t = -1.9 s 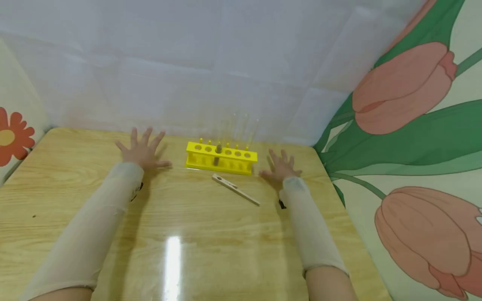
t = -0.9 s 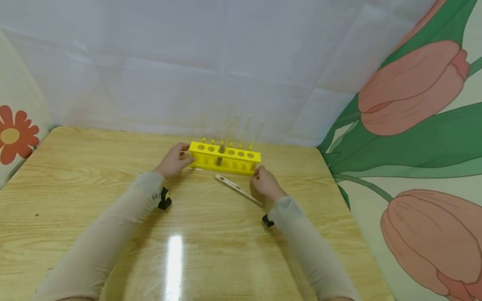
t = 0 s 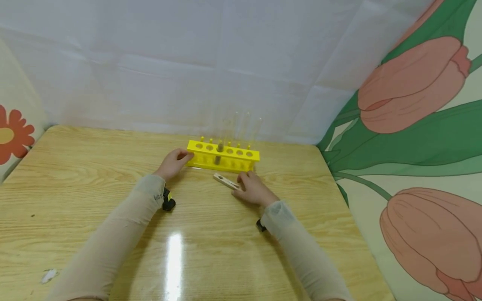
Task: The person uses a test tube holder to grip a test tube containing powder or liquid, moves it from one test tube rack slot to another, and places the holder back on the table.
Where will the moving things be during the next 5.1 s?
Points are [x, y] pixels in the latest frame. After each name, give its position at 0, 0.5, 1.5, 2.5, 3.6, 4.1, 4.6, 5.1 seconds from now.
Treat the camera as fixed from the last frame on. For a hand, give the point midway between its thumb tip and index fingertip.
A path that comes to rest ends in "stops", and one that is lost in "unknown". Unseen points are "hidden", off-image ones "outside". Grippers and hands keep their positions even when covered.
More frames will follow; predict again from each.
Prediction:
wooden test tube holder: [235, 187] [236, 187] [234, 186] [233, 175] [232, 156] [234, 149] [239, 141] [240, 136]
right hand: [235, 188] [236, 190] [236, 189] [236, 177] [238, 161] [240, 152] [246, 145] [247, 140]

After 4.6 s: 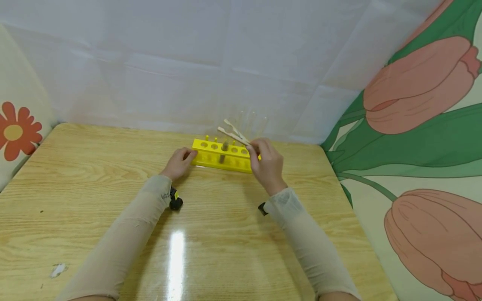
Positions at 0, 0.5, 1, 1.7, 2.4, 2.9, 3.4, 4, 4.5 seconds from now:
wooden test tube holder: [244, 140] [245, 136] [247, 133] [248, 132] [247, 130] [248, 131] [247, 132] [244, 142] [243, 148]
right hand: [251, 145] [252, 140] [253, 136] [254, 134] [253, 133] [253, 134] [252, 136] [248, 145] [247, 150]

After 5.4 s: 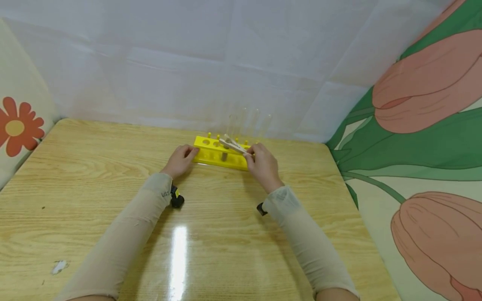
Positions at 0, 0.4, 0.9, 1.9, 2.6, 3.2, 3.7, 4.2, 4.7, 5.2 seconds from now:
wooden test tube holder: [243, 150] [243, 151] [243, 149] [247, 141] [247, 136] [241, 136] [238, 137] [235, 141] [232, 144] [232, 146]
glass test tube with brown powder: [228, 138] [228, 138] [227, 137] [231, 126] [230, 121] [225, 122] [223, 123] [219, 127] [218, 130] [217, 131]
right hand: [247, 154] [247, 154] [247, 153] [251, 146] [251, 140] [246, 139] [243, 141] [239, 144] [236, 147] [236, 148]

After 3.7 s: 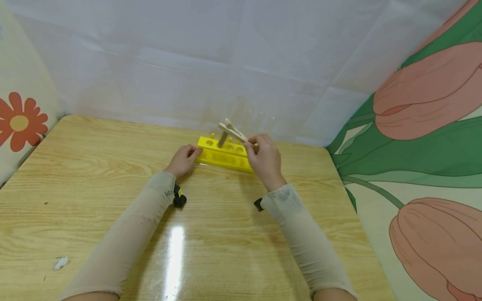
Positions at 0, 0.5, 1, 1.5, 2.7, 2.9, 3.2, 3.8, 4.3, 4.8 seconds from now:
wooden test tube holder: [243, 139] [240, 142] [237, 145] [236, 147] [235, 151] [235, 151] [235, 151] [234, 153] [235, 151] [235, 148]
glass test tube with brown powder: [229, 125] [225, 128] [223, 131] [223, 132] [222, 136] stops
right hand: [248, 142] [244, 145] [241, 148] [240, 150] [238, 154] [238, 154] [238, 154] [238, 156] [238, 154] [240, 151]

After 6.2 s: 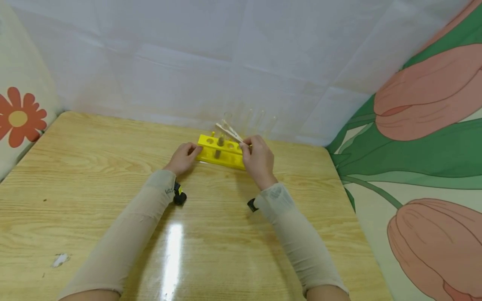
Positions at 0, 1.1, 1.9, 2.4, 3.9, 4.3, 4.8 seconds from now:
wooden test tube holder: [240, 139] [241, 134] [241, 131] [242, 131] [243, 140] [241, 151] [238, 160]
right hand: [244, 143] [245, 138] [246, 135] [246, 134] [250, 147] [248, 157] [243, 165]

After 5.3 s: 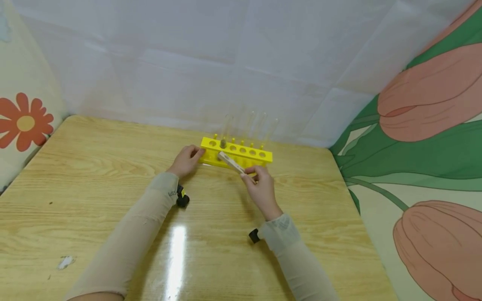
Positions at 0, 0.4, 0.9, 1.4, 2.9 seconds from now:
wooden test tube holder: [240, 170] [238, 175] [239, 178] [239, 181] [235, 187]
right hand: [244, 174] [241, 180] [242, 182] [242, 185] [238, 190]

